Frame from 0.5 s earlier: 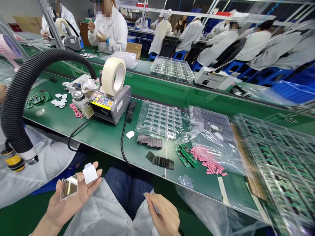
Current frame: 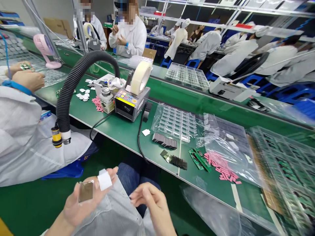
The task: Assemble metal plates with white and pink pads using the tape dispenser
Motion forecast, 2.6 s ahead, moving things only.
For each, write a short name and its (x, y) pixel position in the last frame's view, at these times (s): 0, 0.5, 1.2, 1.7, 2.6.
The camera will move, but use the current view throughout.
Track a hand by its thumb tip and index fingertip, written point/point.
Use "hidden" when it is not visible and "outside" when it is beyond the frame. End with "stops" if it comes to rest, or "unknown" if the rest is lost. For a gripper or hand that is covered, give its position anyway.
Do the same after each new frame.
metal plate in clear frame: (86, 191) (61, 208) (60, 162) (65, 170) (65, 164)
white pad: (104, 180) (82, 191) (68, 150) (69, 151) (80, 156)
left hand: (79, 178)/(95, 177) (49, 201)/(68, 204) (59, 160)/(62, 151) (66, 167)/(68, 162) (65, 164)/(66, 157)
right hand: (141, 186)/(135, 194) (86, 183)/(72, 201) (68, 149)/(65, 149) (71, 148)/(65, 152) (79, 157)/(75, 157)

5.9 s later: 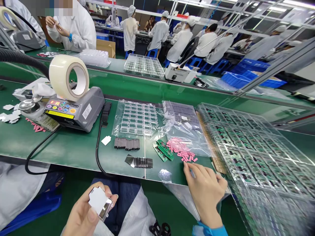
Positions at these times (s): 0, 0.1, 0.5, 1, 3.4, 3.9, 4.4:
metal plate in clear frame: hidden hidden (111, 202) (81, 195) (93, 214) (98, 221) (99, 218)
white pad: hidden hidden (106, 191) (76, 186) (93, 198) (97, 205) (102, 222)
pink pad strip: hidden hidden hidden (104, 205) (111, 218) (116, 223) (119, 230)
right hand: (187, 163)/(188, 165) (188, 166)/(189, 167) (176, 169)/(175, 169) (117, 197)/(116, 197) unknown

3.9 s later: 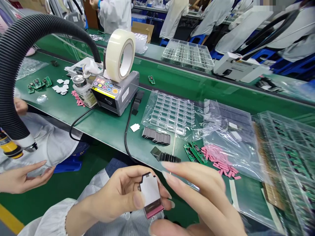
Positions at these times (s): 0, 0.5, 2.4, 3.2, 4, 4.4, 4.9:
metal plate in clear frame: (153, 205) (151, 203) (150, 193) hidden (50, 161) (61, 165) (67, 169)
white pad: (150, 189) (155, 208) (147, 190) (108, 182) hidden hidden hidden
pink pad strip: (155, 212) (156, 219) (157, 199) hidden hidden hidden hidden
left hand: (145, 197)/(162, 183) (145, 209)/(166, 187) (139, 202)/(143, 175) (106, 196)/(121, 188) (50, 161)/(55, 151) (59, 163)/(63, 156) (66, 167)/(68, 160)
right hand: (159, 226)/(158, 182) (149, 230)/(148, 188) (147, 216)/(169, 189) (106, 193)/(116, 177) (105, 120)/(109, 117) (104, 100)/(111, 104) (101, 128)/(105, 137)

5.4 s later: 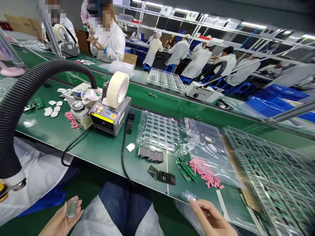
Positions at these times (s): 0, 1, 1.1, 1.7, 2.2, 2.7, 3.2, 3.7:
metal plate in clear frame: (72, 208) hidden hidden (84, 178) (83, 139) (94, 137) (92, 137) (97, 166)
piece of clear tape: hidden hidden hidden (107, 125) (101, 132) (95, 149) (93, 150) (97, 182)
piece of clear tape: hidden hidden hidden hidden hidden (103, 128) (103, 128) (112, 152)
right hand: (188, 201)/(193, 206) (119, 128)/(109, 113) (119, 127)/(108, 113) (105, 127)/(104, 132) (99, 138)/(101, 146) (112, 136)/(110, 124) (123, 130)/(114, 115) (123, 154)/(113, 148)

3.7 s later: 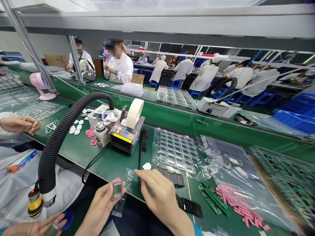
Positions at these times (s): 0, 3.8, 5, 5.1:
metal plate in clear frame: (117, 189) hidden (145, 213) (145, 213)
piece of clear tape: (131, 175) (130, 163) (146, 214) (145, 214)
right hand: (144, 178)/(133, 171) (132, 164)/(132, 168) (151, 212)/(148, 221) (150, 212)/(148, 222)

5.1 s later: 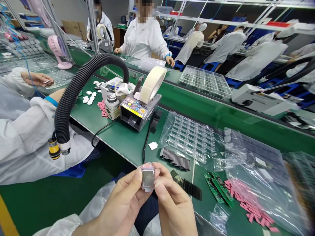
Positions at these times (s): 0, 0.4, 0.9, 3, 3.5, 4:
metal plate in clear frame: (148, 178) (151, 182) (166, 202) hidden hidden hidden
piece of clear tape: (148, 180) (151, 183) (165, 204) hidden hidden hidden
left hand: (144, 166)/(156, 166) (148, 169)/(157, 168) (160, 191)/(173, 200) unknown
right hand: (154, 179)/(150, 186) (155, 180)/(162, 176) (157, 195)/(158, 189) outside (236, 197)/(237, 200) (260, 211)/(255, 200)

